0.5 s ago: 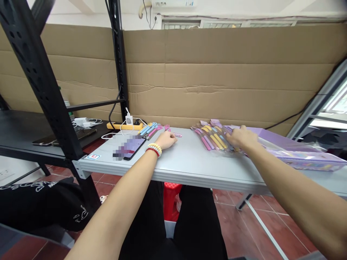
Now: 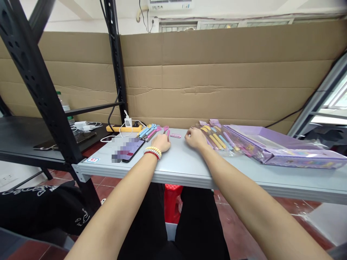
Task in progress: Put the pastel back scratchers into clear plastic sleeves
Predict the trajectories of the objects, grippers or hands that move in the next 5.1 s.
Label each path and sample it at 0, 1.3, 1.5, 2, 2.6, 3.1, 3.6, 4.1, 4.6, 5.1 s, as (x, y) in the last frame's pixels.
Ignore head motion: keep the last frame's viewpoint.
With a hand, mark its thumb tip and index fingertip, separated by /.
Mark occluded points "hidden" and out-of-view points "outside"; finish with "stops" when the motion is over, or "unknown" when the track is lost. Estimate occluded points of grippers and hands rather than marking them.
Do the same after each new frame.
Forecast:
pink back scratcher with metal shaft: (165, 132) (164, 130) (179, 123) (202, 127) (200, 128) (201, 128) (207, 130) (208, 130) (204, 130) (193, 128)
pink handle grip: (168, 134) (168, 134) (168, 134) (168, 134) (168, 134) (168, 134) (171, 134) (174, 135) (180, 136) (172, 134)
left hand: (167, 142)/(168, 142) (162, 134)/(160, 136) (167, 131)/(167, 135) (176, 138)/(172, 137) (167, 140)/(163, 139) (162, 139)/(160, 137) (165, 137)/(166, 136) (173, 135)/(171, 138) (181, 136)/(174, 140) (178, 133)/(170, 139)
right hand: (188, 135)/(187, 136) (184, 141)/(188, 142) (183, 133)/(186, 139) (190, 127)/(191, 129) (188, 129)/(190, 131) (189, 128)/(192, 129) (200, 119)/(195, 128) (204, 125)/(202, 128) (195, 127)/(193, 131) (201, 117)/(194, 128)

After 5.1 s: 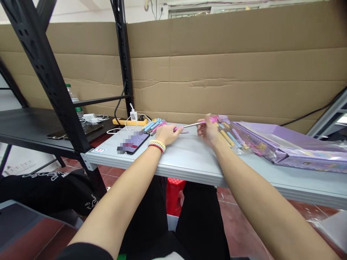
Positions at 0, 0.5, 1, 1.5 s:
pink back scratcher with metal shaft: (200, 123) (210, 127) (213, 126) (204, 126)
pink handle grip: (177, 129) (191, 135) (196, 134) (188, 131)
left hand: (183, 128)/(175, 134) (196, 134)/(188, 138) (201, 134)/(191, 136) (191, 131)/(194, 131)
right hand: (208, 112)/(201, 123) (232, 108)/(223, 124) (218, 112)/(219, 125) (204, 116)/(210, 123)

